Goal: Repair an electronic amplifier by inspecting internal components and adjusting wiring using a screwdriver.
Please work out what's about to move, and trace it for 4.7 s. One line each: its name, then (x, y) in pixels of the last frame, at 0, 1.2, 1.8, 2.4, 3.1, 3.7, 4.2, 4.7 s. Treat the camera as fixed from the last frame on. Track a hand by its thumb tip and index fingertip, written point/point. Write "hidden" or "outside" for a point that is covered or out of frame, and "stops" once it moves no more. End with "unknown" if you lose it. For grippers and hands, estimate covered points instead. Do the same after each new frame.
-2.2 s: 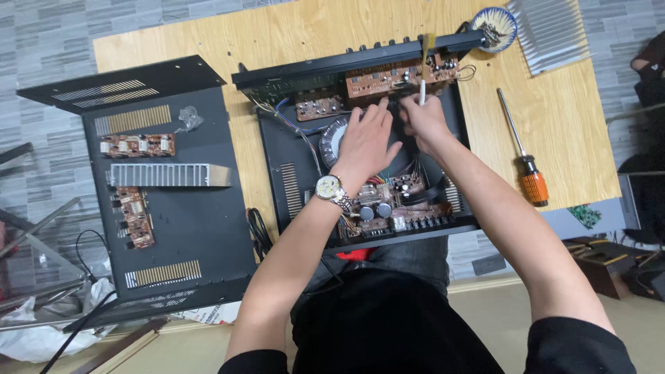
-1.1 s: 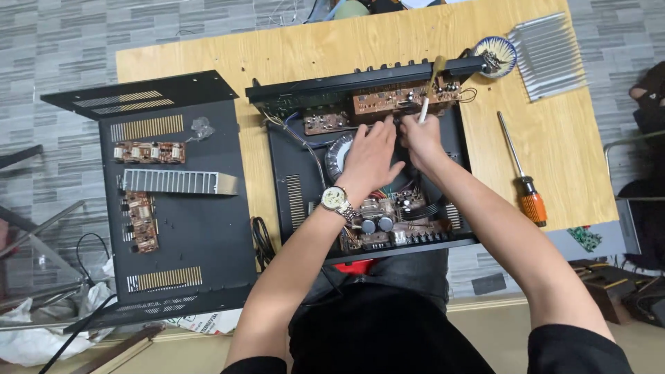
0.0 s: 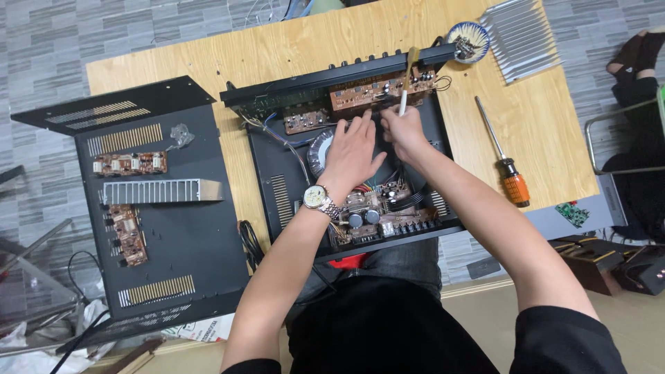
small brush with white handle and yellow bristles: (405, 91) (410, 102) (438, 125) (409, 109) (455, 115) (449, 107) (430, 111) (418, 139)
right hand: (382, 113)/(384, 115) (405, 107)/(408, 112) (447, 136)/(445, 123) (419, 118)/(421, 112) (469, 126)/(467, 121) (460, 119)/(458, 113) (441, 122)/(440, 113) (435, 151)/(437, 149)

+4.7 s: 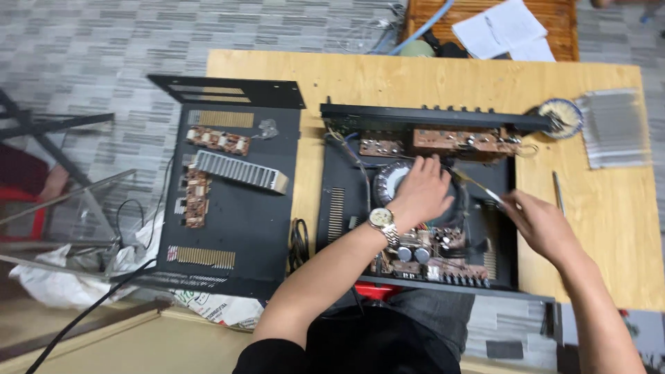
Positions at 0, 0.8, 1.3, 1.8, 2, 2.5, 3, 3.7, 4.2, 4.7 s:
small brush with white handle and yellow bristles: (489, 192) (424, 159) (360, 155) (378, 144) (385, 145) (392, 148) (390, 150) (397, 156) (403, 149) (394, 153)
left hand: (456, 198)/(445, 173) (426, 165)/(426, 175) (353, 162)/(349, 162) (375, 148)/(373, 145) (381, 147)/(380, 146) (383, 151)/(387, 145) (366, 157)/(373, 152) (356, 159)/(390, 143) (380, 154)/(387, 146) (371, 158)/(379, 149)
right hand: (504, 209)/(506, 208) (433, 241)/(433, 202) (474, 266)/(471, 254) (469, 263)/(468, 254) stops

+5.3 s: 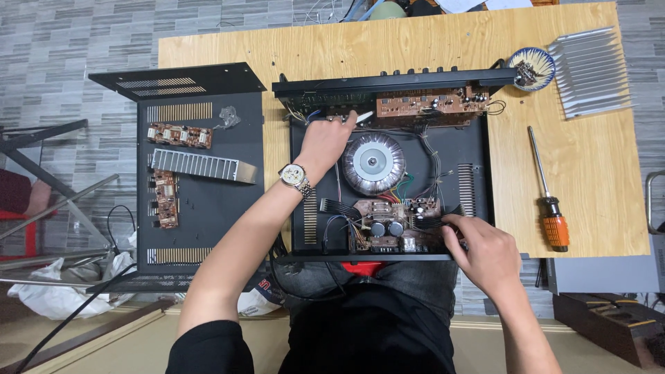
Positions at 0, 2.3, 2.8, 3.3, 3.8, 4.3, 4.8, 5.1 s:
small brush with white handle and yellow bristles: (368, 115) (382, 118) (387, 111) (384, 119) (380, 128) stops
left hand: (349, 127)/(353, 116) (357, 122)/(360, 120) (385, 112)/(376, 115) (394, 118)/(384, 127) (359, 136)/(356, 142) (363, 135)/(363, 132) (358, 130)/(369, 121) (345, 132)/(358, 125)

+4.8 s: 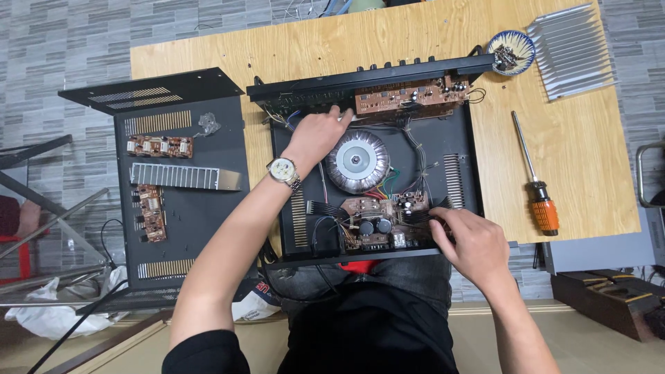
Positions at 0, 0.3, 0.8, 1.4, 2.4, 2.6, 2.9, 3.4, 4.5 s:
small brush with white handle and yellow bristles: (353, 117) (352, 118) (357, 119) (350, 117) (480, 232) (492, 199) (458, 127) (434, 114) (431, 111)
left hand: (335, 123)/(346, 113) (321, 127)/(334, 118) (329, 128)/(340, 118) (322, 128)/(335, 119) (413, 213)/(424, 210) (410, 173)/(397, 146) (400, 152)/(395, 134) (399, 153)/(394, 138) (396, 153)/(396, 122)
right hand: (432, 221)/(432, 213) (432, 220)/(433, 213) (433, 221)/(433, 214) (432, 222)/(433, 214) (462, 220)/(431, 196) (477, 178)/(446, 168) (436, 127)/(434, 125) (411, 118)/(411, 122) (408, 116)/(407, 120)

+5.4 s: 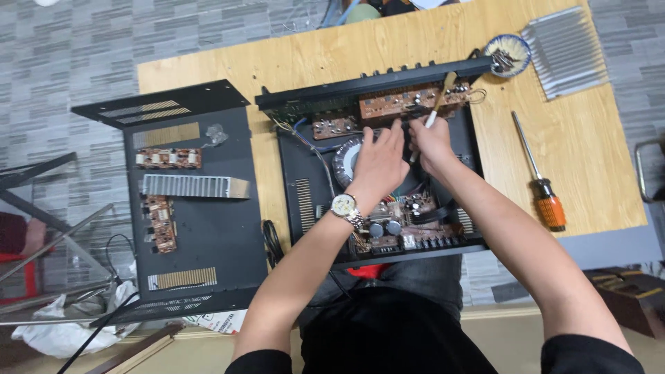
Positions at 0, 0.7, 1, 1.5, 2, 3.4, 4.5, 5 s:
small brush with white handle and yellow bristles: (432, 116) (434, 113) (434, 115) (457, 132) (485, 154) (451, 129) (466, 123) (513, 134)
left hand: (403, 160)/(400, 128) (403, 159)/(400, 127) (403, 160)/(400, 129) (418, 148)/(411, 136) (375, 233)/(386, 204) (338, 231)/(347, 217) (339, 234)/(337, 236) (344, 238)/(339, 231)
right hand: (410, 122)/(411, 126) (411, 121)/(412, 125) (413, 121)/(413, 125) (417, 117)/(426, 117) (484, 159)/(472, 152) (474, 149)/(468, 139) (483, 137)/(487, 133) (470, 112)/(473, 109)

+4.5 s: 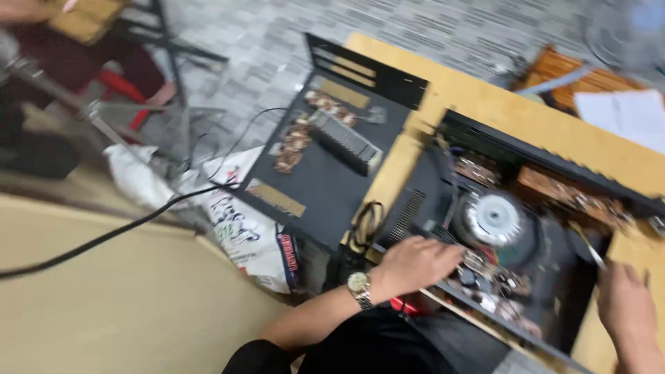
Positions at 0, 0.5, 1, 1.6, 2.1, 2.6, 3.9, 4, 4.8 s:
small brush with white handle and yellow bristles: (594, 252) (637, 294) (653, 267) (634, 275) (627, 265) (626, 257) (594, 250) (588, 239) (590, 249)
left hand: (457, 257)/(451, 257) (458, 262)/(455, 254) (462, 260)/(462, 249) stops
right hand: (604, 276)/(609, 275) (605, 246)/(607, 245) (661, 289)/outside (645, 293)/(652, 297) (635, 283)/(642, 283) (632, 272)/(636, 274) (604, 271)/(609, 270) (600, 263)/(604, 263) (605, 272)/(609, 273)

